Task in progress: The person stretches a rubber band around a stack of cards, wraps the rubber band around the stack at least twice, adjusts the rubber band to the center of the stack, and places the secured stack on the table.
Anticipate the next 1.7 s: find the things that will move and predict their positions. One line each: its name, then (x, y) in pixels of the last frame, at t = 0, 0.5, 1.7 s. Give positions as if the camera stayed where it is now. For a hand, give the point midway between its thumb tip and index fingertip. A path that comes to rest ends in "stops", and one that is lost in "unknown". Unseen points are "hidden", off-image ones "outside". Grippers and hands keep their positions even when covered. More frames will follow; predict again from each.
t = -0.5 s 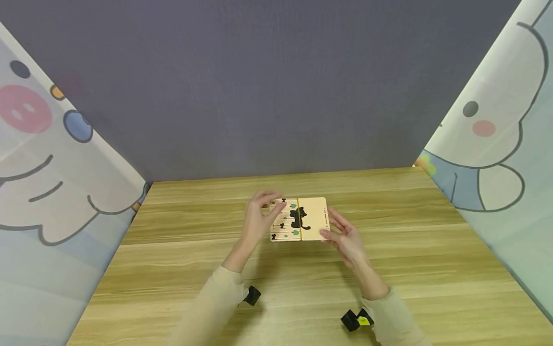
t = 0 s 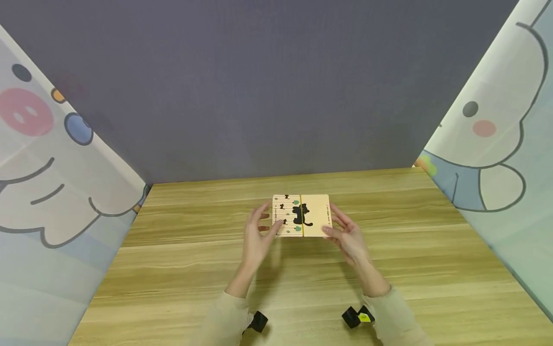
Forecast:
right hand: (330, 219) (325, 213) (316, 214)

